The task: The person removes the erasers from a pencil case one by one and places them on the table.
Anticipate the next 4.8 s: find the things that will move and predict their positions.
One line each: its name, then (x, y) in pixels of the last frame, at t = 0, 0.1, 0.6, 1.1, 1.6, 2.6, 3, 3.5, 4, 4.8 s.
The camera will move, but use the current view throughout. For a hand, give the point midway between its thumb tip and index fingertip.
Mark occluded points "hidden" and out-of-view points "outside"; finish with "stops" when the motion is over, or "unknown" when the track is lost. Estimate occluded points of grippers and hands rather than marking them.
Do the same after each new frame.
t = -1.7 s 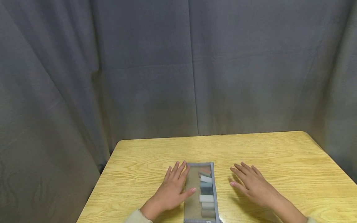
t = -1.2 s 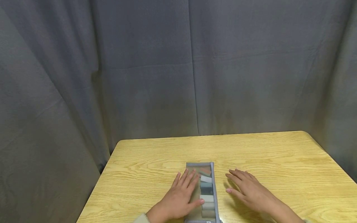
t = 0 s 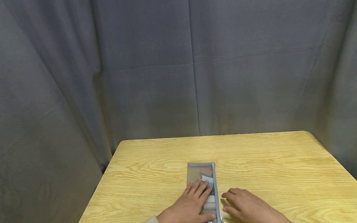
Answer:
right hand: (220, 197) (220, 199) (220, 209) (218, 217) (217, 217) (217, 214) (219, 213) (220, 208) (219, 203) (218, 196)

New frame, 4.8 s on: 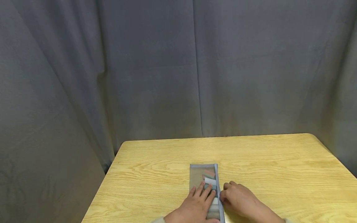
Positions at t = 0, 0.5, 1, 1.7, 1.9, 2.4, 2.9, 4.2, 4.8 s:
right hand: (221, 197) (221, 194) (220, 190) (220, 187) (220, 186) (219, 182) (219, 177) (219, 171) (219, 168)

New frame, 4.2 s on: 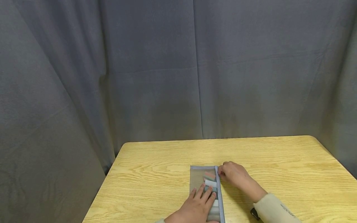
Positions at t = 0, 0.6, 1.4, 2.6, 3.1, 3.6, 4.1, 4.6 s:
right hand: (220, 173) (219, 170) (219, 168) (220, 164) (219, 164) (219, 165) (222, 167) (222, 167)

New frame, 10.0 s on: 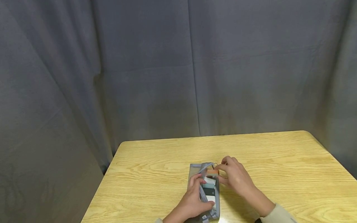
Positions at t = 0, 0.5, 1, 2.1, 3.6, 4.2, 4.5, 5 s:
orange and green eraser: (213, 173) (218, 174) (225, 173) (242, 173) (246, 172) stops
right hand: (215, 170) (220, 171) (227, 171) (242, 170) (246, 169) (246, 170) (246, 170) (244, 167)

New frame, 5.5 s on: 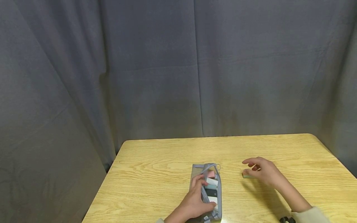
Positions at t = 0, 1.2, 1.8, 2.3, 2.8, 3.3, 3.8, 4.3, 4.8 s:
pink eraser: (211, 175) (211, 175) (211, 175) (211, 175) (211, 175) (211, 175) (211, 175) (214, 173) (220, 174)
right hand: (240, 164) (222, 169) (216, 171) (212, 172) (211, 171) (211, 171) (212, 173) (217, 169) (222, 170)

